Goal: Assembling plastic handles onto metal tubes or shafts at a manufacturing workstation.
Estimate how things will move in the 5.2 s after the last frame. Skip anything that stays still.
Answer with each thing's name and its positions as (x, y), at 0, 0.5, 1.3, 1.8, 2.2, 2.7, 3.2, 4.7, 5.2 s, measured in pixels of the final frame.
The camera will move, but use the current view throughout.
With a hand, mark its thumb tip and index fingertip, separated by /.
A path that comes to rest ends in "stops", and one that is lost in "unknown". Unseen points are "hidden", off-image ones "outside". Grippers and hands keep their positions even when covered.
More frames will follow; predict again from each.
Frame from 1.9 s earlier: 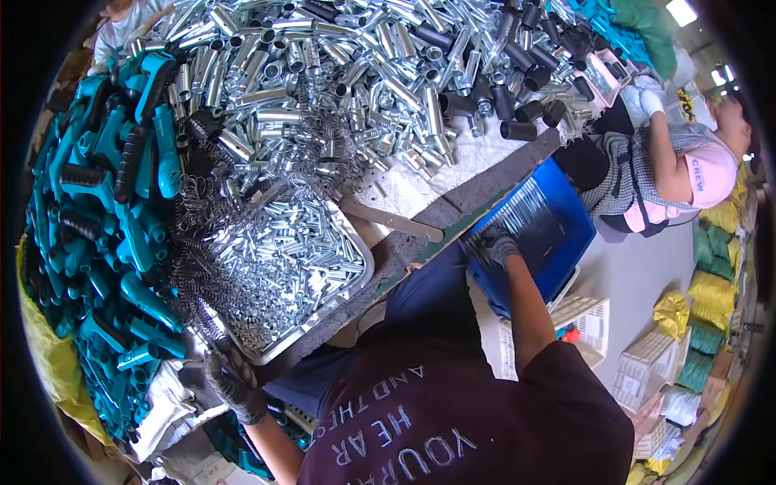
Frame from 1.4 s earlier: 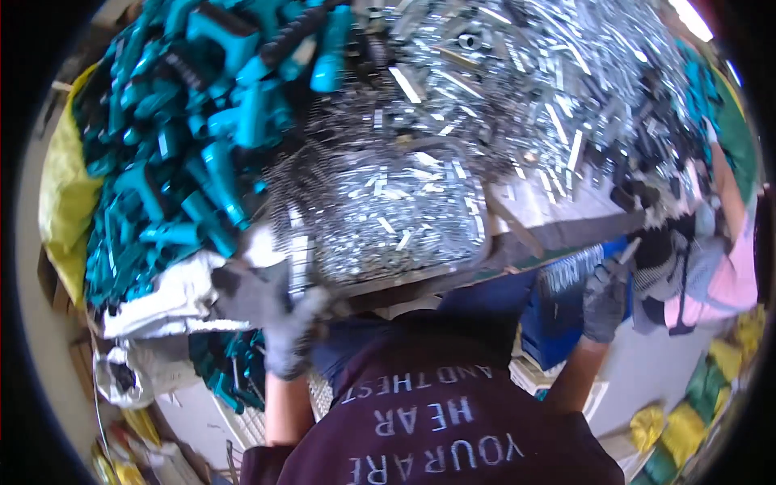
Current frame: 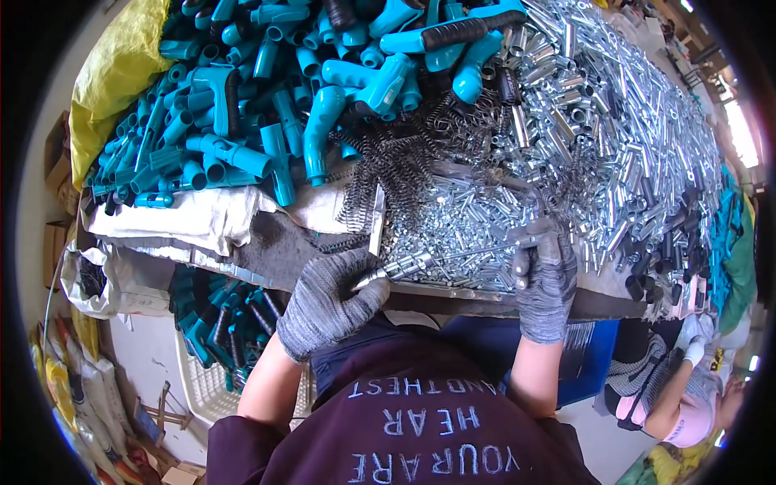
silver metal tube: (394, 269) (407, 280) (407, 279) (422, 281) (416, 272) (370, 250) (379, 247) (403, 302) (408, 246)
thin metal rod: (470, 251) (457, 262) (458, 260) (470, 261) hidden hidden hidden hidden hidden
teal slotted plastic sleeve: (278, 164) (278, 164) (278, 164) (278, 164) (278, 164) (278, 164) (364, 128) (459, 288) (446, 268)
left hand: (384, 285)/(382, 275) (399, 294)/(393, 281) (401, 294)/(395, 280) (409, 294)/(404, 286) (402, 292)/(398, 278) (362, 261)/(368, 246) (366, 261)/(368, 257) (414, 274)/(413, 280) (437, 296)/(425, 258)
right hand: (547, 233)/(528, 229) (508, 238)/(485, 239) (505, 235)/(483, 240) (465, 267)/(450, 248) (460, 248)/(446, 227) (312, 185)/(282, 125) (355, 149)/(373, 114) (504, 272)/(476, 273) (490, 253)/(471, 242)

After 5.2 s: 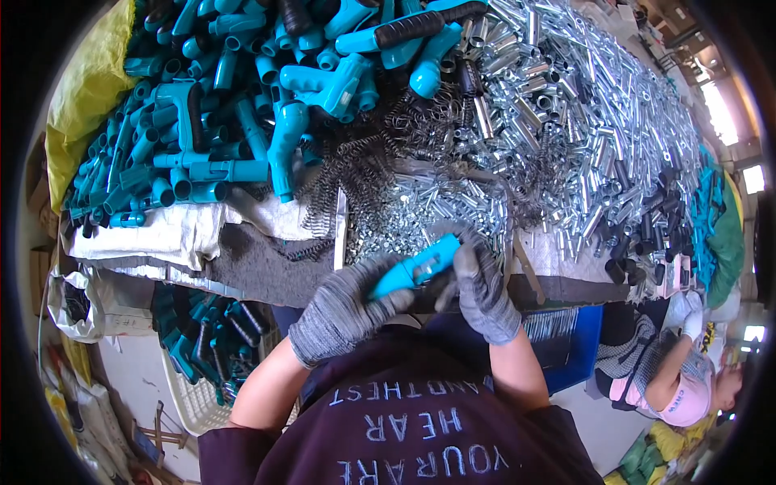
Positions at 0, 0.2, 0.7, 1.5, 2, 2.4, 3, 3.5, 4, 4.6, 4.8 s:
silver metal tube: (374, 248) (375, 225) (394, 230) (432, 244) (452, 251) (459, 318) (450, 319) (450, 326) (464, 315) (465, 318) (467, 321)
teal slotted plastic sleeve: (416, 268) (369, 228) (387, 236) (414, 243) (514, 220) (466, 243) (440, 247) (454, 253) (466, 246) stops
left hand: (407, 297)/(393, 259) (368, 258)/(358, 234) (383, 265)/(370, 233) (409, 280)/(394, 238) (406, 239)/(404, 215) (409, 242)/(406, 234) (432, 261)/(419, 250) (451, 257)/(438, 253) (407, 250)/(405, 241) (435, 246)/(427, 239) (447, 255)/(442, 250)
right hand: (459, 249)/(440, 239) (437, 248)/(443, 234) (458, 232)/(458, 226) (429, 242)/(432, 229) (543, 223)/(507, 206) (485, 246)/(450, 240) (457, 257)/(441, 240) (477, 262)/(440, 258) (482, 245)/(454, 247) (493, 240)/(455, 228) (497, 241)/(456, 226)

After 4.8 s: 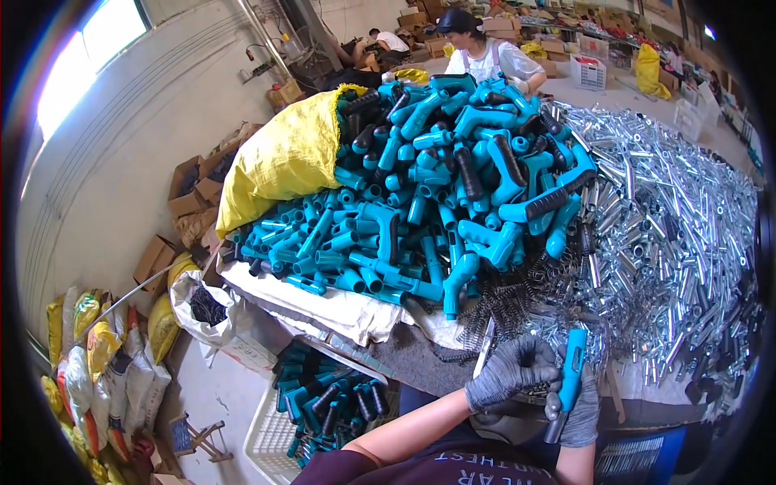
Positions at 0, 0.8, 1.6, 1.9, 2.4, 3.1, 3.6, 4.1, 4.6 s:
silver metal tube: (557, 427) (551, 428) (589, 416) (587, 420) (579, 435) hidden hidden hidden hidden
teal slotted plastic sleeve: (572, 369) (569, 369) (629, 369) (619, 370) (584, 391) (579, 397) (577, 360) (600, 356) (598, 356)
black grip sleeve: hidden hidden hidden hidden (602, 350) (590, 368) (577, 368) (597, 367) (596, 367)
teal pistol-grip handle: (563, 226) (563, 226) (563, 226) (563, 226) (563, 226) (563, 226) (563, 226) (563, 226) (582, 210)
left hand: (553, 369)/(550, 366) (563, 368)/(547, 359) (588, 240)/(586, 213) (594, 246)/(586, 204) (609, 344)/(619, 300) (525, 271)/(529, 261) (580, 330)/(580, 322) (611, 274)/(578, 288) (565, 233)/(555, 200)
right hand: (591, 364)/(565, 353) (587, 373)/(547, 370) (640, 372)/(618, 365) (629, 372)/(608, 368) (596, 389)/(571, 389) (596, 376)/(570, 365) (572, 380)/(566, 368) (594, 376)/(584, 368) (592, 378)/(584, 375)

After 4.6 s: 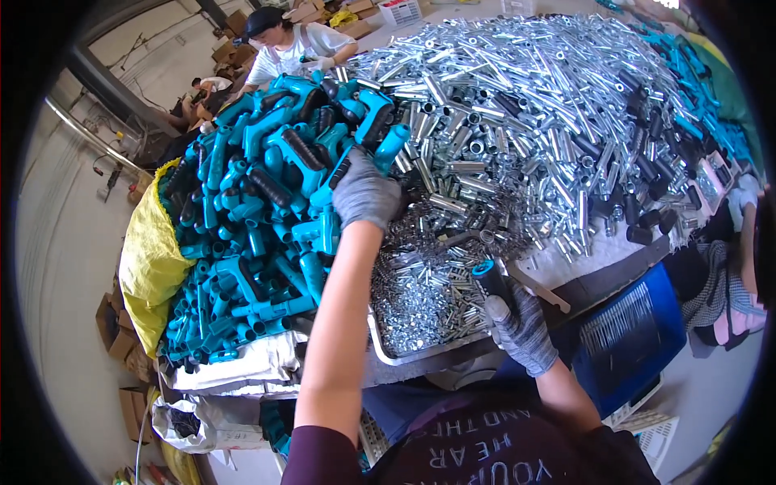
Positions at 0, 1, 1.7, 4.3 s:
teal slotted plastic sleeve: (486, 273) hidden (457, 368) (550, 289)
black grip sleeve: (491, 284) (466, 310) (434, 341) (565, 256)
teal pistol-grip handle: (389, 149) (413, 274) (384, 256) (585, 190)
left hand: (385, 181)/(357, 158) (437, 281)/(399, 257) (344, 252)/(365, 228) (452, 208)/(449, 199)
right hand: (489, 300)/(487, 296) (458, 336)/(468, 301) (461, 325)/(417, 372) (528, 307)/(517, 291)

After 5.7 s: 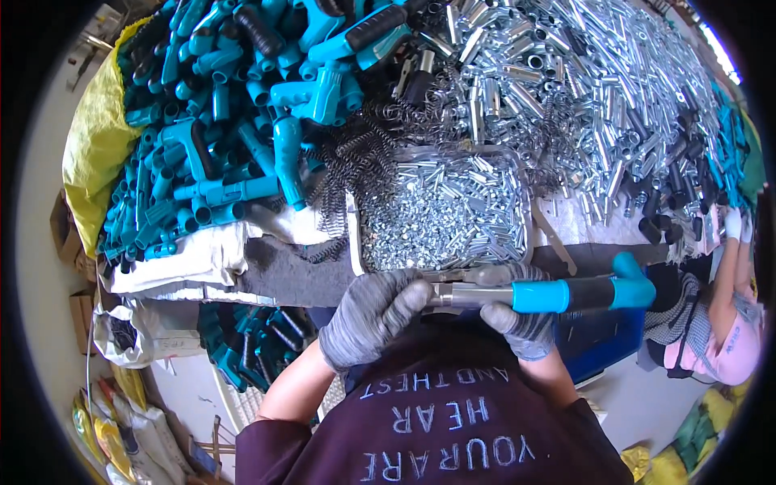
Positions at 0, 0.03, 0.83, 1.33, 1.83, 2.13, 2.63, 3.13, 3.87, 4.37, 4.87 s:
silver metal tube: (479, 295) (477, 299) (486, 288) (493, 289) (499, 281) (485, 304) (457, 323) hidden hidden hidden hidden
teal slotted plastic sleeve: (541, 296) (539, 301) (539, 284) (543, 280) (549, 276) (544, 293) (483, 328) hidden hidden hidden hidden
black grip sleeve: (590, 293) (590, 299) (581, 279) (581, 274) (588, 272) (596, 283) (518, 336) hidden hidden hidden hidden
teal pistol-grip handle: (632, 285) (635, 289) (615, 274) (618, 265) (626, 265) (645, 274) (582, 354) (458, 293) hidden hidden hidden
threaded metal fitting: (439, 295) (434, 300) (442, 291) (449, 298) (463, 283) hidden hidden hidden hidden hidden hidden
left hand: (433, 295)/(431, 285) (428, 291)/(428, 292) (457, 311)/(447, 259) (461, 306)/(451, 274) (456, 310)/(451, 271) (478, 332)/(485, 269) (460, 325)/(471, 304) (401, 277)/(401, 264) (415, 280)/(415, 269) (457, 319)/(456, 301) (457, 322)/(461, 305)
right hand: (482, 312)/(480, 279) (479, 316)/(479, 281) (496, 296)/(484, 269) (500, 288)/(489, 269) (508, 278)/(499, 259) (482, 304)/(490, 284) (478, 344)/(480, 327) (449, 303)/(458, 283) (437, 303)/(436, 287) (444, 293)/(441, 284) (413, 304)/(410, 279)

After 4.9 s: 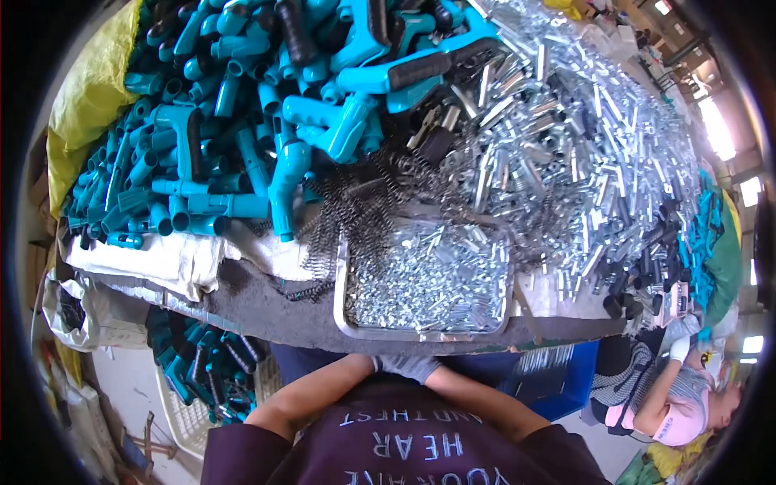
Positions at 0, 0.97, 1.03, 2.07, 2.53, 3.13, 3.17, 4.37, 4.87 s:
silver metal tube: hidden (261, 431) (226, 445) hidden hidden hidden hidden hidden hidden
teal slotted plastic sleeve: hidden (244, 433) (214, 449) hidden hidden hidden hidden hidden hidden
black grip sleeve: hidden (229, 436) (201, 452) hidden hidden hidden hidden hidden hidden
teal pistol-grip handle: hidden (193, 425) (168, 443) hidden hidden hidden hidden hidden hidden
short silver metal fitting: hidden hidden hidden hidden (545, 205) (436, 316) (430, 313) (346, 303) (314, 265)
silver metal tube: hidden hidden hidden hidden hidden hidden hidden (409, 328) (304, 286)
left hand: (412, 367)/(418, 350) (218, 443)/(211, 419) (188, 450)/(181, 431) (369, 405)/(367, 379) (430, 351)/(413, 282) (439, 336)/(433, 309) (444, 335)/(435, 308) (391, 344)/(365, 283) (314, 290)/(312, 272)
right hand: (373, 344)/(373, 319) (385, 340)/(372, 327) (393, 335)/(378, 325) (593, 217)/(602, 198) (561, 214)/(562, 210) (631, 195)/(646, 199) (642, 202)/(653, 207) (429, 346)/(419, 327) (455, 234)/(474, 216)

